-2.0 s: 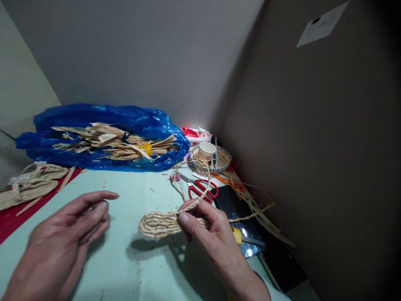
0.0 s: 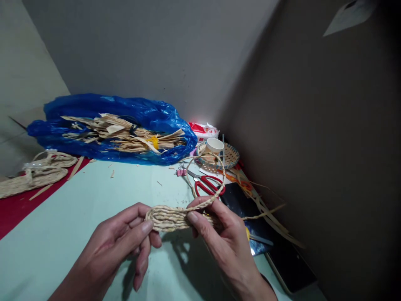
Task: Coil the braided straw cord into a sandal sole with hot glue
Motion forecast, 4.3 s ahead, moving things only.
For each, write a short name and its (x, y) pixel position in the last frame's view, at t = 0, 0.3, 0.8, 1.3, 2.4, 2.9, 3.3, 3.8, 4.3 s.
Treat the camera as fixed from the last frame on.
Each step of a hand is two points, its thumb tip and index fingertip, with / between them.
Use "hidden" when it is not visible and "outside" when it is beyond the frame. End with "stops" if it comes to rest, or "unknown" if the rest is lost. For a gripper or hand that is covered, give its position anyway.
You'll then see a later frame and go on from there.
coiled braided straw sole with trailing cord: (180, 219) (176, 219) (178, 219) (174, 224) (166, 228) (161, 231) (162, 232) (173, 211) (163, 218)
left hand: (157, 216)/(160, 233) (162, 215)/(158, 235) (160, 214)/(154, 233) (160, 218)/(154, 233) (170, 233)/(156, 217) unknown
right hand: (188, 212)/(187, 218) (185, 212)/(184, 219) (185, 208)/(189, 227) (183, 209)/(188, 227) (181, 213)/(182, 230) (177, 218)/(179, 239) (175, 216)/(177, 238) (184, 215)/(176, 217) (169, 224)/(169, 222)

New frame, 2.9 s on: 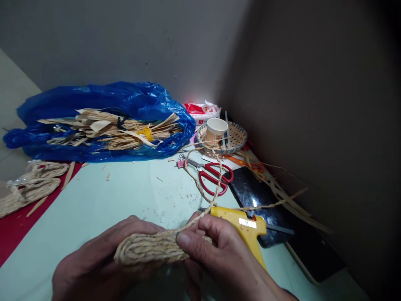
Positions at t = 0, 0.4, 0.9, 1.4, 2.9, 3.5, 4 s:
coiled braided straw sole with trailing cord: (160, 247) (159, 253) (171, 221) (161, 230) (161, 233) (159, 244) (164, 231)
right hand: (176, 231)/(184, 249) (171, 234)/(181, 251) (185, 228)/(177, 225) (168, 238)/(171, 230) (157, 240)/(169, 252) (151, 250)/(171, 258) (159, 240)/(174, 251)

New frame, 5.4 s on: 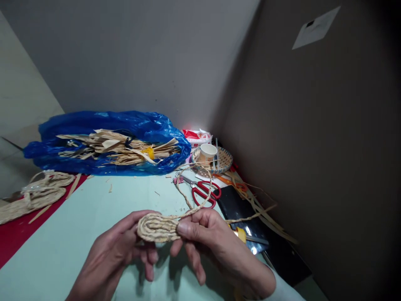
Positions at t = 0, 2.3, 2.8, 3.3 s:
coiled braided straw sole with trailing cord: (168, 227) (178, 208) (170, 220) (158, 239)
left hand: (142, 221)/(154, 217) (107, 188)/(103, 174) (112, 193)/(109, 177) (131, 211)/(136, 190)
right hand: (176, 224)/(171, 255) (183, 211)/(179, 213) (175, 222)/(173, 226) (167, 244)/(169, 254)

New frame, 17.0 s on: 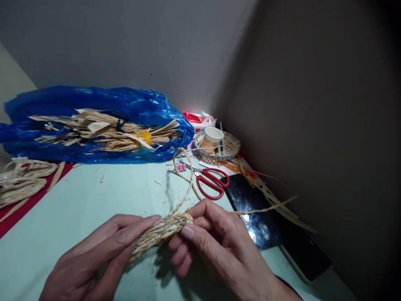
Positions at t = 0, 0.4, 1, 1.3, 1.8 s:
coiled braided straw sole with trailing cord: (157, 234) (162, 237) (155, 257) (153, 260) (152, 262)
right hand: (181, 219)/(182, 234) (180, 221)/(186, 234) (173, 241)/(173, 258) (171, 248)/(173, 260) (170, 251)/(173, 265)

